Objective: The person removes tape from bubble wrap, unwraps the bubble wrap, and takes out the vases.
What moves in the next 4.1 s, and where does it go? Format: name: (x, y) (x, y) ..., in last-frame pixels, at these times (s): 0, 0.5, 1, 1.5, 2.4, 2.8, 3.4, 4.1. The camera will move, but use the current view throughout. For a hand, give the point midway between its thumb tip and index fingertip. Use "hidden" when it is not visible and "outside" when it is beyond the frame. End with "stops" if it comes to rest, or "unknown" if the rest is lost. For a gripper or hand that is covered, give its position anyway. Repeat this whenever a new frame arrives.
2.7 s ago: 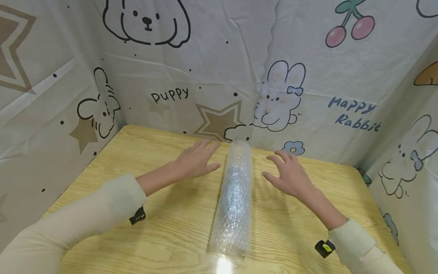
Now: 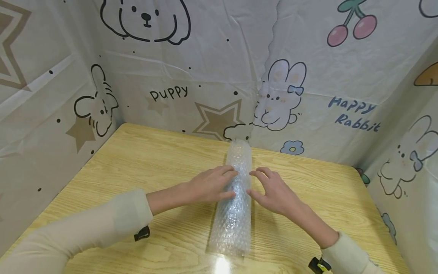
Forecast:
left hand: (231, 182) (232, 185) (234, 189) stops
right hand: (244, 181) (243, 181) (242, 183) (239, 185) (237, 190) (239, 190) (238, 198) (236, 205)

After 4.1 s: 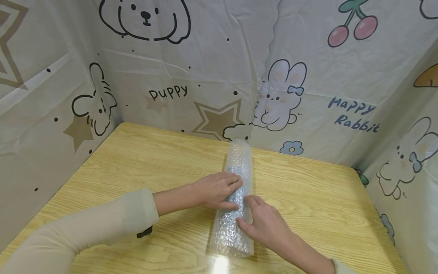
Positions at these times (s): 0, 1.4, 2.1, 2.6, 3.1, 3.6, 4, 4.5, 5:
right hand: (236, 205) (238, 215) (238, 214) (239, 215) (240, 215) (242, 213) (243, 213) stops

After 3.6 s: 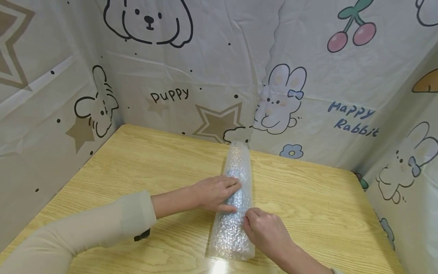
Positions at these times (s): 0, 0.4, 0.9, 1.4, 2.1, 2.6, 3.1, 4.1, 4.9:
right hand: (242, 215) (243, 215) (248, 217) (245, 218) (242, 196) (239, 184) (240, 174) (238, 174) (235, 176)

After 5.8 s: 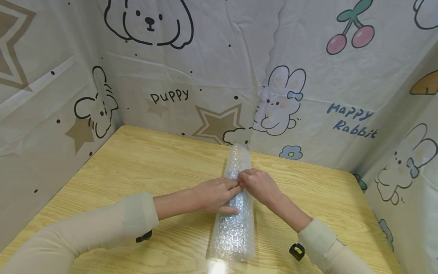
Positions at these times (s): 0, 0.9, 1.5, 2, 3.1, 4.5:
right hand: (236, 179) (236, 175) (238, 173) (241, 173) (250, 175) (256, 183)

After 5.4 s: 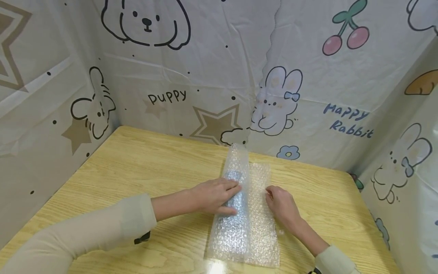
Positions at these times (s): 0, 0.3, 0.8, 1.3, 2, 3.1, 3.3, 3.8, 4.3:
light blue vase: (233, 202) (233, 201) (233, 201) (233, 202) (232, 199) (230, 200) (229, 200) (224, 200) (219, 200)
right hand: (261, 190) (264, 193) (260, 185) (247, 186) (234, 194) (230, 197) (229, 197) (222, 197) (215, 197)

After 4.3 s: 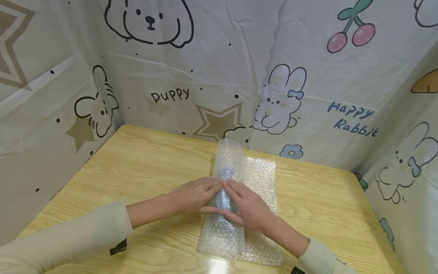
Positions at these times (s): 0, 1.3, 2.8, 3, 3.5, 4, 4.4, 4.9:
light blue vase: (222, 199) (214, 198) stops
left hand: (217, 195) (205, 194) (195, 194) (195, 194) (196, 193) (195, 192) (194, 190) (193, 187)
right hand: (218, 195) (203, 193) (196, 186) (202, 184) (225, 180) (236, 188) (237, 195) (237, 205)

